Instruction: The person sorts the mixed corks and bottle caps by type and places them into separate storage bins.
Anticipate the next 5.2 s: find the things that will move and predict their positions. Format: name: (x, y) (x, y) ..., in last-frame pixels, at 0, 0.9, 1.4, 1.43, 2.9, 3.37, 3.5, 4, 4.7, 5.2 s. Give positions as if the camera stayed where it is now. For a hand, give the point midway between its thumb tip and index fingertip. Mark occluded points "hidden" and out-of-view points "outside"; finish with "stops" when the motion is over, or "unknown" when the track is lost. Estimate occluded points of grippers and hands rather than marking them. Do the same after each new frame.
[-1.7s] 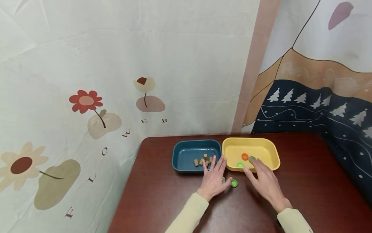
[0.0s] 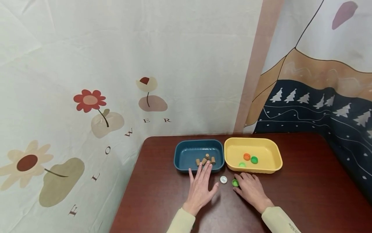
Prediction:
lime green bottle cap: (235, 183) (237, 184) (240, 176) (240, 175) (239, 158) stops
left hand: (210, 174) (211, 175) (214, 175) (215, 175) (205, 179) (201, 178) (199, 178) (190, 171) (187, 172) (197, 170)
right hand: (230, 183) (232, 186) (235, 178) (235, 177) (235, 154) (230, 162) (227, 168) (219, 181) (218, 181) (223, 183)

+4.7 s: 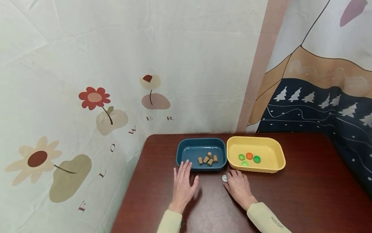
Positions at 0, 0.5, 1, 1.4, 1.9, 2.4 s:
white bottle cap: (225, 178) (230, 180) (243, 179) (251, 175) (261, 160) (263, 148)
left hand: (189, 170) (199, 169) (215, 168) (225, 167) (230, 172) (230, 173)
right hand: (220, 179) (226, 182) (238, 181) (247, 176) (257, 161) (259, 149)

